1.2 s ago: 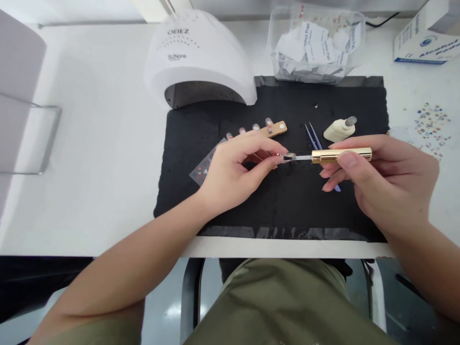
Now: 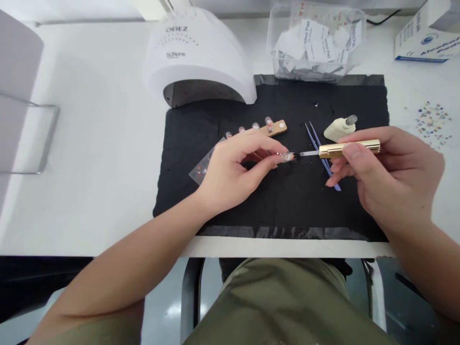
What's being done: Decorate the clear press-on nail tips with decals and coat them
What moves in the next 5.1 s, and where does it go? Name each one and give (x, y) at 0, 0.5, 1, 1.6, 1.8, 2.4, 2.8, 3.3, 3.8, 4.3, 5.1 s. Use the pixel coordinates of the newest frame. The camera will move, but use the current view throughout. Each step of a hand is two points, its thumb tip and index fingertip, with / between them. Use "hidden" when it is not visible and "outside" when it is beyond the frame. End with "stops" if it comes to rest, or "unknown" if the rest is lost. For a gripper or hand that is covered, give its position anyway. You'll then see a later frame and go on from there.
gold-handled polish brush: (339, 150) (334, 156) (339, 151) (336, 151) (331, 157) (328, 158) (327, 159) (331, 157) (347, 154) (329, 159) (337, 157)
right hand: (341, 147)/(341, 148) (337, 158)/(335, 150) (342, 148)/(340, 146) (338, 163)/(345, 142) (335, 167)/(340, 147) (326, 166)/(332, 148) (324, 166)/(328, 152) (329, 163)/(331, 154) (342, 156)/(346, 144) (327, 162)/(327, 153) (336, 160)/(338, 146)

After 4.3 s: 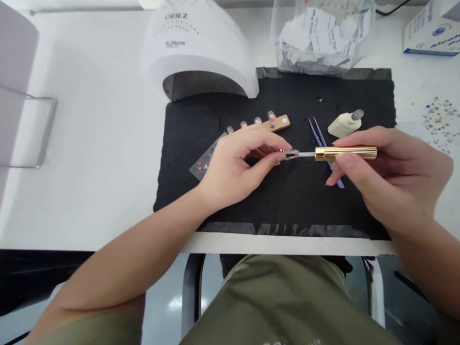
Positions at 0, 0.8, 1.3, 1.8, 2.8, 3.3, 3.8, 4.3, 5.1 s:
gold-handled polish brush: (336, 153) (345, 151) (334, 154) (340, 151) (345, 147) (338, 154) (334, 154) (338, 150) (342, 149)
right hand: (334, 157)/(334, 147) (343, 154)/(347, 140) (331, 160)/(334, 149) (338, 151)/(336, 147) (344, 148)/(345, 141) (336, 160)/(342, 143) (332, 157)/(333, 146) (336, 152)/(336, 146) (333, 163)/(345, 138)

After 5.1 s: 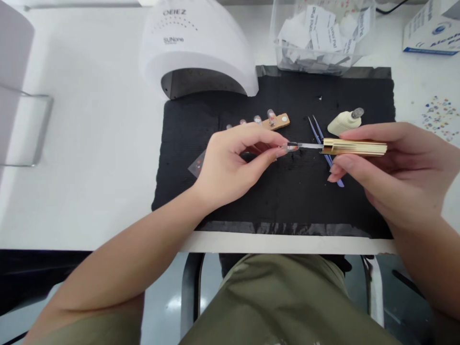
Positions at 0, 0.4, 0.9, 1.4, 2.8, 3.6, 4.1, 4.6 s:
gold-handled polish brush: (343, 147) (337, 153) (334, 153) (337, 150) (336, 151) (353, 147) (338, 150) (341, 147)
right hand: (334, 160)/(346, 135) (331, 157)/(332, 151) (330, 154)/(327, 153) (332, 150)/(331, 151) (330, 149)/(330, 153) (349, 142)/(346, 149) (332, 149)/(331, 152) (339, 142)/(334, 151)

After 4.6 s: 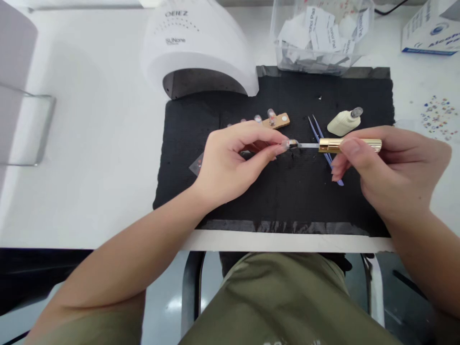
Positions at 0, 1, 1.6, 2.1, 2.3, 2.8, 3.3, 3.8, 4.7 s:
gold-handled polish brush: (339, 146) (339, 147) (338, 146) (334, 147) (333, 146) (333, 146) (336, 144) (349, 145) (337, 146)
left hand: (281, 147)/(288, 147) (286, 149)/(286, 145) (286, 148)/(284, 147) (287, 149)/(285, 146) (287, 148)/(285, 146) (287, 148)/(285, 145) (288, 146)/(285, 145) (291, 144)/(284, 144) (285, 145)/(286, 144)
right hand: (337, 140)/(333, 149) (336, 152)/(337, 139) (340, 153)/(349, 135) (329, 156)/(340, 134) (329, 155)/(339, 134) (330, 151)/(335, 136) (333, 149)/(340, 135) (340, 149)/(349, 134) (333, 151)/(340, 136)

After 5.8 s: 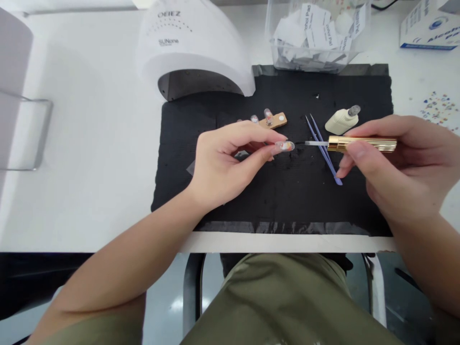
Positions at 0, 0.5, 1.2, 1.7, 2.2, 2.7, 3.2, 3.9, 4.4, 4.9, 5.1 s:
gold-handled polish brush: (350, 144) (359, 146) (344, 150) (344, 146) (341, 151) (341, 151) (366, 138) (338, 152) (335, 152) (347, 142) (353, 144)
decorated press-on nail tip on small stand: (286, 147) (287, 150) (286, 153) (286, 154) (286, 156) (285, 157) (287, 159) (292, 166) stops
left hand: (290, 145)/(286, 148) (292, 153)/(286, 151) (285, 152)/(296, 154) (285, 153)/(293, 155) (282, 152)/(296, 157) (280, 153)/(294, 158) (283, 153)/(290, 158) (281, 156)/(285, 165) stops
right hand: (345, 145)/(348, 138) (352, 147)/(354, 134) (332, 150)/(339, 144) (334, 145)/(339, 141) (333, 148)/(337, 145) (334, 147)/(337, 146) (358, 131)/(356, 136) (329, 143)/(337, 156) (324, 145)/(335, 158) (343, 133)/(346, 149) (356, 137)/(352, 148)

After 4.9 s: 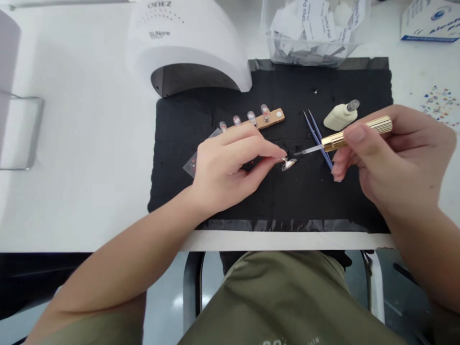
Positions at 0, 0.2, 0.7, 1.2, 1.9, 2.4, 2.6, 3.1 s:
gold-handled polish brush: (345, 137) (352, 139) (335, 148) (346, 138) (349, 144) (350, 144) (342, 148) (340, 149)
right hand: (341, 127)/(345, 144) (355, 130)/(350, 143) (324, 142)/(333, 152) (341, 127)/(344, 142) (347, 133)/(345, 146) (345, 134)/(345, 148) (334, 137)/(339, 151) (333, 138)/(339, 149)

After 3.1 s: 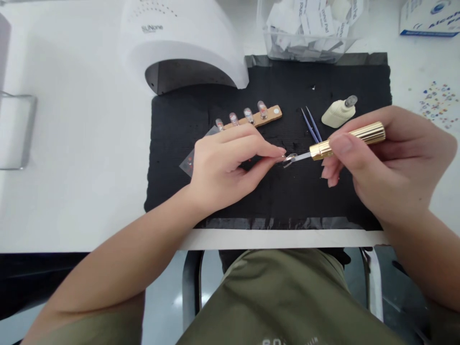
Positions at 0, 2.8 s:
decorated press-on nail tip on small stand: (289, 159) (289, 169)
left hand: (278, 153)/(280, 161) (280, 161)/(291, 168)

